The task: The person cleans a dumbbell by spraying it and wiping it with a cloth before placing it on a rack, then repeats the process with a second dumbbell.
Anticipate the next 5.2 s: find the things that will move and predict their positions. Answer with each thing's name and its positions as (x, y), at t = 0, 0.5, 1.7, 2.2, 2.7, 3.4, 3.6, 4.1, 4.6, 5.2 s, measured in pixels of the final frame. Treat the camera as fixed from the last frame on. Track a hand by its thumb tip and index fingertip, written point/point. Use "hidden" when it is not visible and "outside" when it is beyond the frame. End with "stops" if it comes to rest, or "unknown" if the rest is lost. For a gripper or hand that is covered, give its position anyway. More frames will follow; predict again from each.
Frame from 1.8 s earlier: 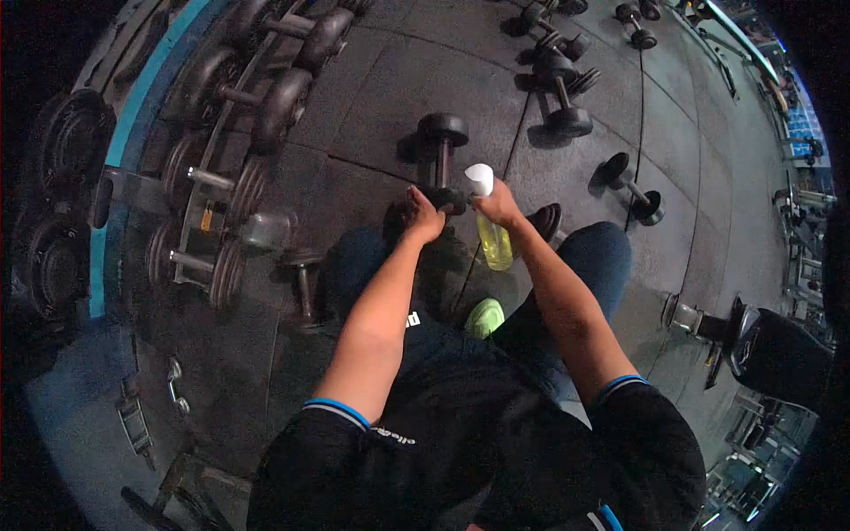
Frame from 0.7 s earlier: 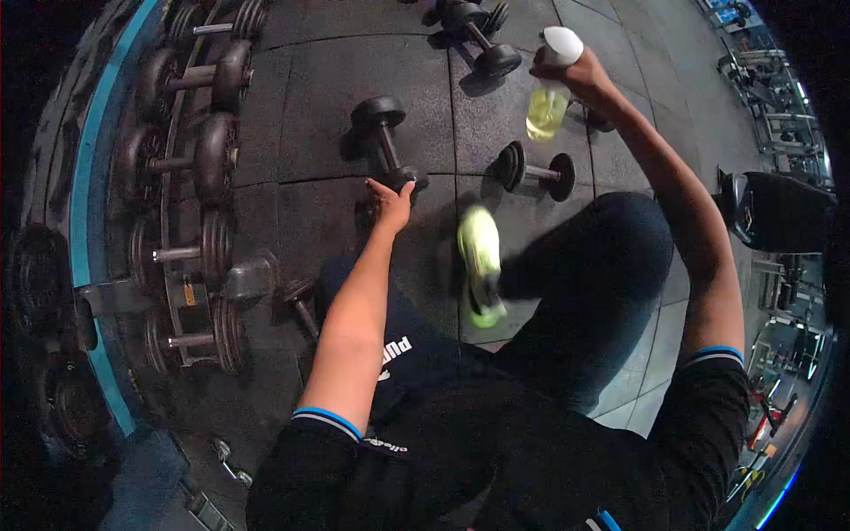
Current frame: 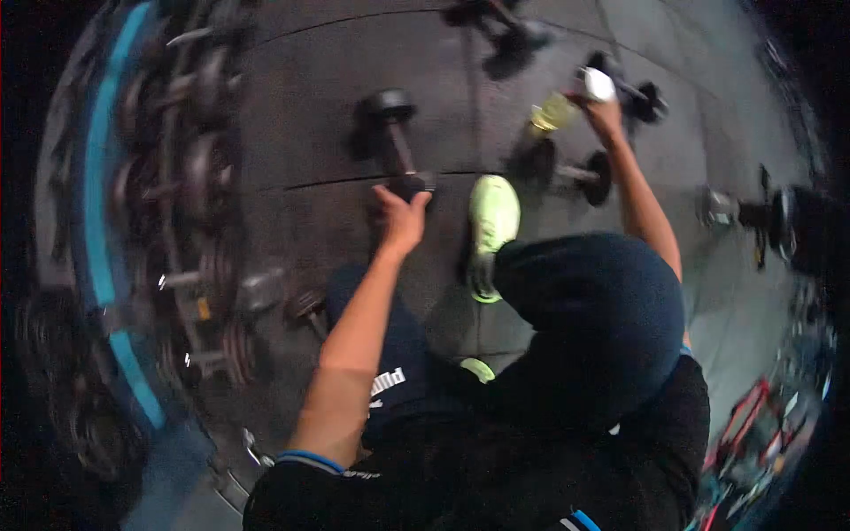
black 8 kg dumbbell: (400, 147) (400, 147) (400, 147) (400, 147) (400, 147) (400, 147) (400, 147) (464, 155) (428, 158) (405, 159)
dark olive cloth: hidden (591, 263) (495, 92) (478, 82) (482, 77) (477, 66) (461, 63) (461, 87) (413, 116) (405, 89)
left hand: (424, 193)/(376, 189) (418, 194)/(376, 188) (474, 112)/(454, 84) (462, 82)/(452, 60) (470, 60)/(457, 54) (430, 18)/(421, 14) (402, 20)/(388, 7) (510, 188)/(508, 170) (456, 196)/(463, 176) (427, 188)/(406, 168)
right hand: (566, 94)/(577, 83) (600, 256)/(616, 251) (494, 55)/(495, 45) (500, 68)/(500, 53) (500, 59)/(513, 39) (532, 10)/(528, 24) outside (422, 107)/(415, 85) (428, 101)/(414, 77) (400, 119)/(396, 113)

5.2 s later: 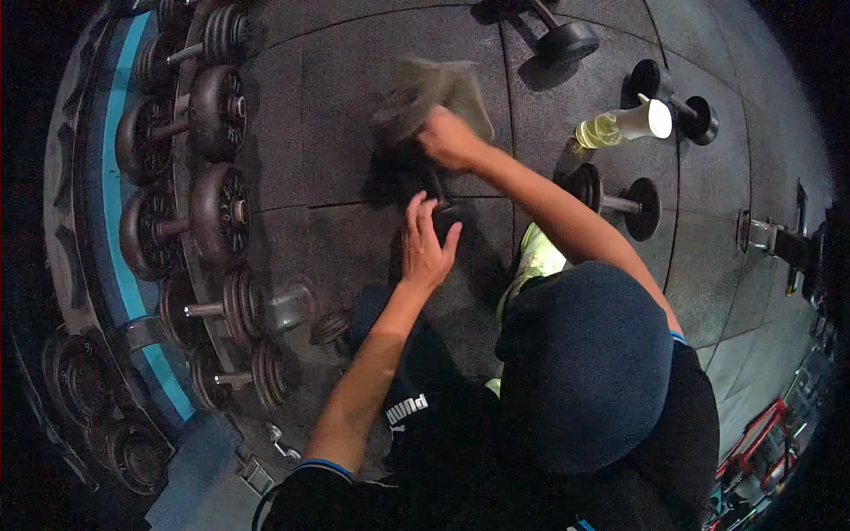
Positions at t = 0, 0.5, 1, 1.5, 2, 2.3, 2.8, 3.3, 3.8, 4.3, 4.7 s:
black 8 kg dumbbell: (434, 177) (426, 175) (428, 184) (404, 185) (379, 191) (378, 181) (353, 194) (359, 210) (360, 208) (344, 244) (344, 244)
dark olive cloth: (433, 104) (411, 132) (405, 137) (438, 102) (418, 164) (412, 206) (382, 223) (417, 207) (389, 229) (390, 261) (418, 255)
left hand: (457, 225)/(435, 201) (480, 213)/(462, 192) (460, 219)/(444, 199) (412, 221)/(395, 198) (371, 204)/(374, 200) (370, 212)/(377, 205) (340, 232)/(358, 212) (395, 246)/(389, 220) (353, 246)/(371, 228) (368, 269)/(387, 256) (340, 252)/(344, 255)
right hand: (428, 140)/(423, 132) (446, 120)/(441, 105) (407, 141)/(387, 115) (467, 135)/(463, 134) (401, 204)/(403, 198) (428, 213)/(431, 204) (380, 269)/(370, 237) (427, 210)/(431, 204) (371, 263)/(375, 238) (400, 237)/(384, 214) (487, 198)/(489, 172)

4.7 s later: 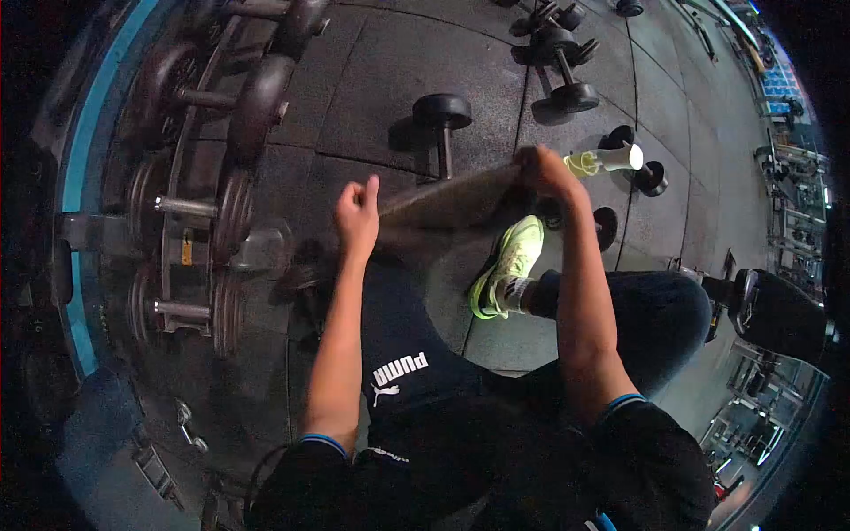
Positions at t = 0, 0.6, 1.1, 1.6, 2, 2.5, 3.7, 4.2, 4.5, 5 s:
black 8 kg dumbbell: (444, 154) (468, 142) (464, 142) (457, 147) (451, 150) (456, 153) (453, 144) (465, 146) stops
dark olive cloth: (445, 207) (475, 171) (469, 180) (457, 167) (448, 162) (454, 166) (466, 171) (490, 178) (477, 206) (490, 186)
left hand: (381, 180)/(372, 190) (467, 181)/(436, 176) (459, 181)/(441, 173) (479, 210)/(433, 175) (466, 212)/(424, 177) (477, 210)/(434, 170) (453, 210)/(432, 181) (458, 246)/(453, 212) (444, 198)/(434, 174) (470, 146)/(457, 141)
right hand: (511, 177)/(514, 160) (486, 165)/(486, 174) (449, 160)/(460, 169) (450, 137)/(457, 143) (443, 138)/(451, 142) (460, 128)/(466, 136) (456, 178)/(462, 179) (506, 175)/(511, 171) (462, 173)/(493, 183) (476, 199)/(486, 186)

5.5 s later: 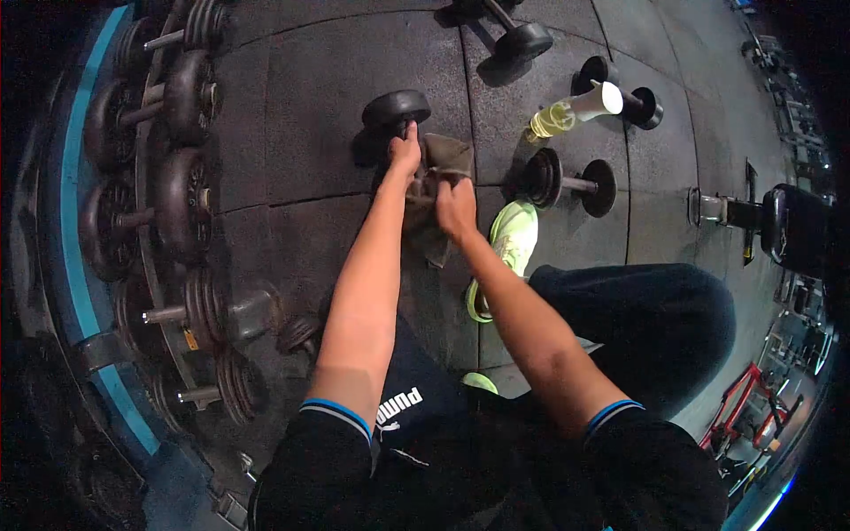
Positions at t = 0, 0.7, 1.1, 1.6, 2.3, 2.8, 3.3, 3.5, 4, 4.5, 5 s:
black 8 kg dumbbell: (402, 143) (334, 190) (330, 192) (330, 192) (311, 195) (323, 200) (381, 145) (370, 130) (375, 123) (383, 124) (380, 118)
spray bottle with yellow liquid: (575, 110) (575, 110) (575, 110) (575, 110) (575, 110) (575, 110) (575, 110) (575, 110) (575, 110) (577, 110) (539, 131)
dark olive cloth: (437, 194) (398, 181) (394, 196) (345, 147) (440, 127) (512, 145) (549, 150) (567, 154) (565, 192) (573, 195) (573, 195)
left hand: (415, 123)/(400, 141) (328, 184)/(330, 198) (324, 193)/(326, 198) (328, 192)/(329, 198) (326, 190)/(315, 191) (337, 181)/(337, 197) (384, 161)/(373, 160) (392, 142)/(378, 140) (396, 134)/(371, 131) (386, 172)/(350, 151) (385, 281)/(342, 222)
right hand: (441, 185)/(446, 180) (376, 216)/(378, 191) (377, 193)/(378, 193) (318, 154)/(301, 119) (485, 133)/(477, 120) (547, 175)/(535, 160) (573, 134)/(560, 135) (594, 142)/(582, 145) (586, 157)/(597, 165) (571, 104)/(593, 86) (527, 103)/(525, 75)

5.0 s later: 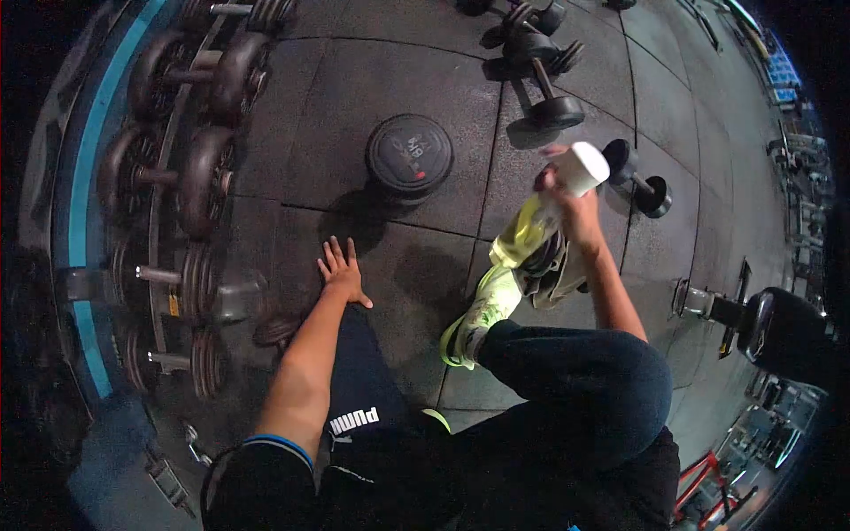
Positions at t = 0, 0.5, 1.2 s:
spray bottle with yellow liquid: (546, 208) (498, 233) (539, 191)
right hand: (542, 182)/(548, 154) (465, 212)/(477, 198) (537, 164)/(549, 140)

